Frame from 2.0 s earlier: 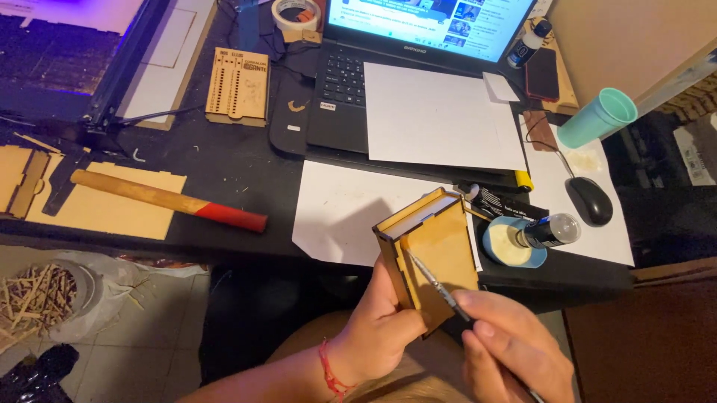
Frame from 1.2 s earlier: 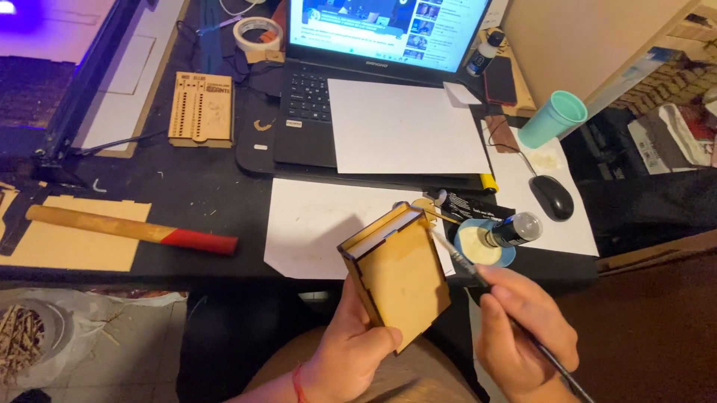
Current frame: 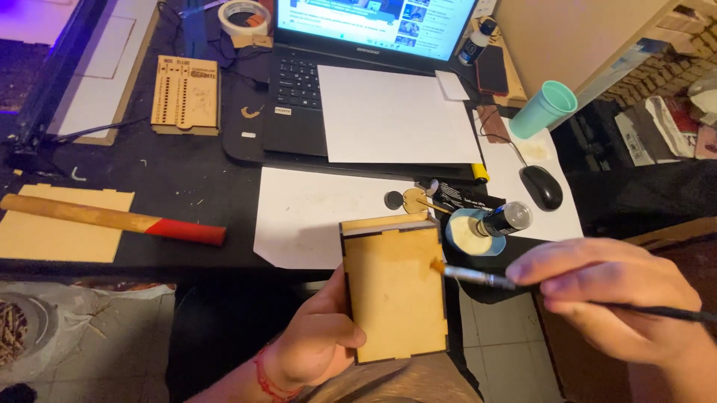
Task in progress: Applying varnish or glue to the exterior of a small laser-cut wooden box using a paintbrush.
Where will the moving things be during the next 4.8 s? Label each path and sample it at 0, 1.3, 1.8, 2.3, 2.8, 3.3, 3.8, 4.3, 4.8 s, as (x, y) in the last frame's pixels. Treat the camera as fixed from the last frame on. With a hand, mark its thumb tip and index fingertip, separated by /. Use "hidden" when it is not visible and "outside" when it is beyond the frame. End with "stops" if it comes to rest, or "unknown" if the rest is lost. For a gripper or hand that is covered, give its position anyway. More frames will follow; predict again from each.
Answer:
small laser-cut wooden box: (394, 291) (399, 292) (396, 279) (397, 278) (406, 294) (403, 294) (394, 285) (387, 278) (389, 273)
black-handled paintbrush: (577, 297) (548, 302) (434, 351) (460, 331) (503, 309) (493, 366) (505, 309) (497, 350) (449, 350)
left hand: (360, 339)/(387, 252) (369, 341)/(395, 257) (380, 334)/(387, 254) (379, 337)/(384, 264) (375, 348)/(393, 271) (376, 350)/(397, 269) (378, 345)/(384, 254) (381, 339)/(375, 258) (384, 335)/(381, 252)
right hand: (552, 303)/(549, 298) (532, 308)/(537, 295) (435, 358)/(424, 331) (444, 338)/(438, 343) (474, 315)/(476, 296) (461, 367)/(458, 360) (465, 307)/(475, 305) (457, 340)/(465, 329) (450, 349)/(442, 316)

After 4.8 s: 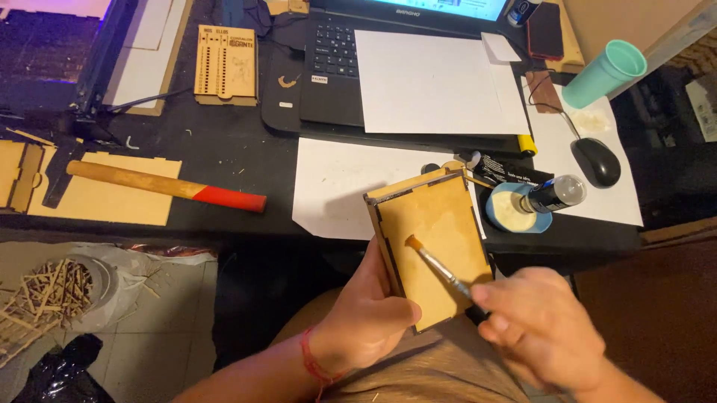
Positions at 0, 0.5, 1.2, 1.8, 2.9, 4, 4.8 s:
small laser-cut wooden box: (430, 246) (423, 242) (413, 234) (412, 236) (370, 228) (394, 233) (404, 227)
black-handled paintbrush: (491, 327) (497, 326) (528, 334) (546, 323) (597, 257) (590, 255) (478, 321)
left hand: (425, 307)/(421, 225) (423, 308)/(413, 224) (417, 302)/(404, 234) (422, 303)/(402, 230) (382, 294)/(360, 214) (400, 293)/(386, 216) (408, 290)/(415, 225)
right hand: (491, 325)/(485, 293) (505, 340)/(489, 332) (509, 316)/(509, 318) (534, 288)/(521, 322) (572, 243)/(574, 245) (613, 259)/(606, 262) (481, 321)/(467, 312)

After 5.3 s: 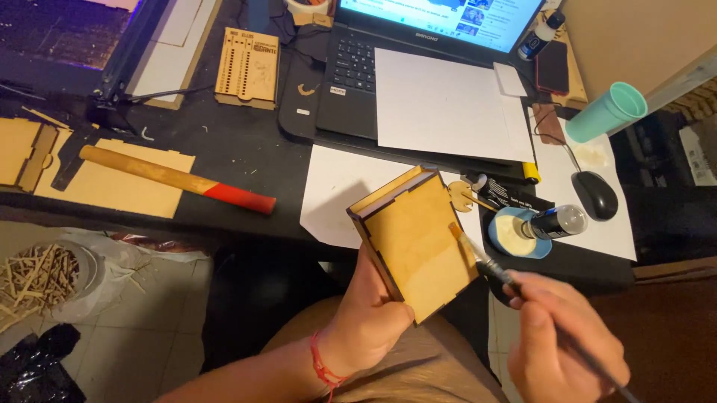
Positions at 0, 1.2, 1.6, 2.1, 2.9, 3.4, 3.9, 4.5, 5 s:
small laser-cut wooden box: (416, 243) (421, 242) (421, 245) (423, 245) (427, 245) (419, 244) (415, 233) stops
black-handled paintbrush: (540, 311) (462, 329) (521, 296) (539, 290) (467, 331) (554, 314) (487, 347) (529, 343) (517, 350)
left hand: (425, 301)/(430, 223) (441, 297)/(422, 226) (419, 306)/(423, 226) (421, 306)/(418, 227) (442, 297)/(449, 236) (425, 302)/(411, 221) (417, 292)/(407, 221) (429, 294)/(401, 220) (434, 296)/(405, 230)
right hand: (532, 300)/(523, 290) (457, 337)/(438, 314) (506, 287)/(501, 291) (525, 262)/(508, 258) (460, 341)/(446, 323) (534, 289)/(527, 279) (478, 351)/(467, 337) (513, 341)/(508, 321) (513, 349)/(503, 342)

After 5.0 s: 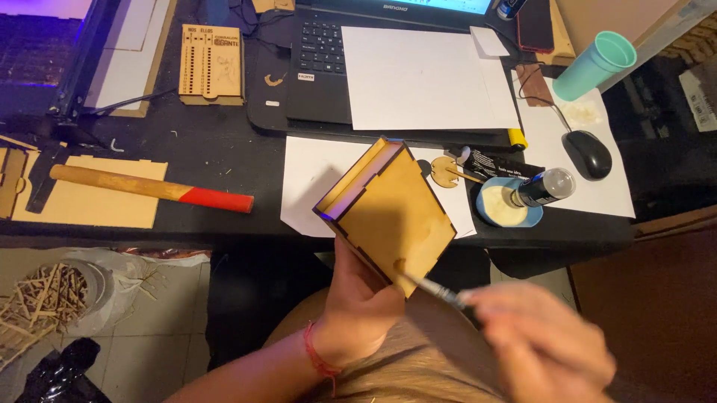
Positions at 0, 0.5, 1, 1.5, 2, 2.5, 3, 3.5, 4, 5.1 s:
small laser-cut wooden box: (385, 215) (388, 216) (385, 213) (355, 217) (354, 221) (355, 219) (361, 220) (381, 210) (372, 208) (375, 207)
black-handled paintbrush: (499, 326) (565, 301) (560, 289) (567, 247) (561, 237) (586, 240) (595, 236) (540, 299) (477, 336) (489, 322)
left hand: (414, 279)/(379, 215) (404, 286)/(383, 205) (405, 288)/(374, 201) (351, 278)/(334, 203) (343, 279)/(335, 204) (352, 274)/(348, 197) (350, 275)/(345, 194) (369, 273)/(361, 194) (367, 271)/(353, 184) (373, 272)/(354, 188)
right hand: (494, 325)/(485, 318) (525, 269)/(512, 269) (534, 266)/(523, 266) (543, 233)/(539, 224) (540, 224)/(534, 222) (563, 225)/(556, 223) (588, 226)/(578, 227) (525, 291)/(517, 280) (472, 334)/(462, 321) (493, 317)/(480, 329)

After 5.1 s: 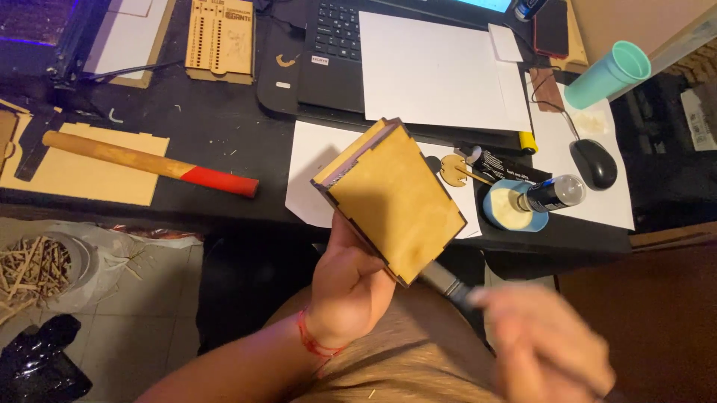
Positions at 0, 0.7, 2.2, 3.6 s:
small laser-cut wooden box: (390, 200) (392, 203) (395, 217) (384, 222)
black-handled paintbrush: (504, 325) (515, 315) (540, 325) (559, 344)
left hand: (383, 267)/(369, 179) (378, 270)/(369, 182) (357, 243)/(380, 236) (317, 217)/(381, 201)
right hand: (509, 321)/(494, 331) (501, 297)/(489, 292) (522, 320)/(502, 299) (491, 312)/(487, 296)

